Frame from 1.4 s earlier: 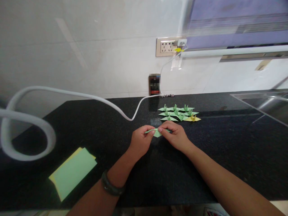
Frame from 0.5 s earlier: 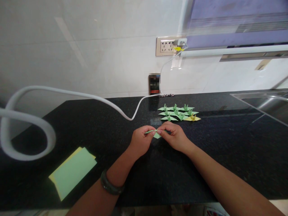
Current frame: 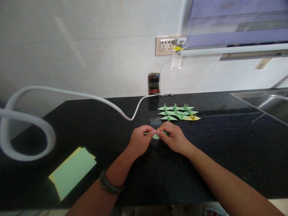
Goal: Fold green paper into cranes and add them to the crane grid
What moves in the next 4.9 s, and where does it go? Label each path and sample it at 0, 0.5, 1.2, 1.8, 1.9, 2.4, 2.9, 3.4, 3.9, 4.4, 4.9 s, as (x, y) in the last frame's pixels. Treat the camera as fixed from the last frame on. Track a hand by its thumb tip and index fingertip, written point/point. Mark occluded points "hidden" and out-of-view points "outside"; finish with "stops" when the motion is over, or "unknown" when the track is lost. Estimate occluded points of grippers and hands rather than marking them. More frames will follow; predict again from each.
partly folded green origami paper: (156, 136) (156, 134) (156, 129) (152, 128) (151, 129) (152, 129) (152, 129) (151, 129) (153, 130) (150, 128) (150, 129)
left hand: (155, 131)/(155, 134) (155, 131)/(155, 133) (154, 129)/(153, 129) (156, 131)/(156, 132) (157, 131)/(158, 130) (157, 131)/(159, 130) (157, 131)/(159, 131) (157, 130)/(160, 131) (158, 133)/(160, 133) (156, 129)/(159, 131) (153, 126)/(156, 130)
right hand: (159, 133)/(158, 135) (160, 132)/(157, 134) (160, 127)/(159, 123) (158, 131)/(159, 131) (159, 131)/(158, 130) (161, 130)/(157, 127) (161, 130)/(159, 131) (160, 133)/(157, 132) (159, 132)/(158, 133) (158, 134)/(154, 131) (159, 133)/(154, 131)

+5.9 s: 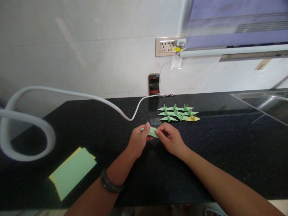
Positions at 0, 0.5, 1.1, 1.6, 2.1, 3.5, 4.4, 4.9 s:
partly folded green origami paper: (152, 132) (155, 127) (155, 127) (156, 125) (157, 127) (157, 128) stops
left hand: (151, 126)/(154, 130) (156, 130)/(156, 130) (153, 129)/(151, 126) (154, 132)/(157, 128) stops

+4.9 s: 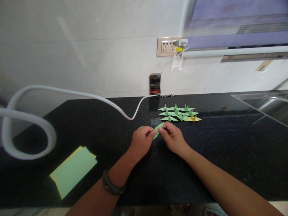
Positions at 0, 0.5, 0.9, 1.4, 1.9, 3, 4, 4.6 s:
right hand: (161, 130)/(161, 133) (159, 132)/(159, 134) (159, 131)/(160, 131) (160, 129)/(161, 128) (161, 129)/(160, 126) (159, 131)/(159, 132) (159, 133)/(157, 134) (160, 131)/(158, 131)

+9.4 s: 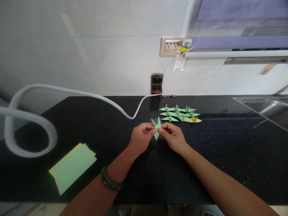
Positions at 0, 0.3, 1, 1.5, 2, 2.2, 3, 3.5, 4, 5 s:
partly folded green origami paper: (157, 129) (157, 129) (158, 129) (158, 130) (157, 130) (157, 131) (157, 135) (158, 137) (155, 129) (155, 131)
right hand: (160, 130)/(159, 131) (158, 131)/(159, 131) (160, 129)/(158, 129) (160, 130)/(158, 130) (160, 130)/(158, 130) (159, 131)/(158, 131) (161, 129)/(161, 129) (161, 129)/(162, 132) (160, 129)/(160, 130) (159, 134)/(159, 138)

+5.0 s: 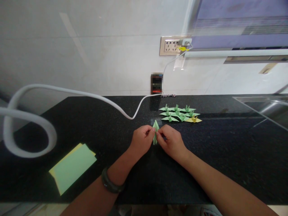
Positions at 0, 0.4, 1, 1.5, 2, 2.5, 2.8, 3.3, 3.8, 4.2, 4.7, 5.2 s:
partly folded green origami paper: (155, 131) (155, 128) (154, 124) (155, 126) (156, 127) (155, 125) (154, 124) (155, 127) (158, 131) (160, 133) (159, 134) (159, 136)
right hand: (159, 134)/(159, 138) (159, 134)/(157, 134) (159, 134)/(154, 130) (158, 134)/(155, 132) (158, 134)/(156, 135) (158, 134)/(154, 134) (158, 136)/(153, 134) (160, 135)/(155, 132) (159, 133)/(160, 122) (158, 132)/(157, 130) (159, 131)/(160, 134) (161, 130)/(162, 134)

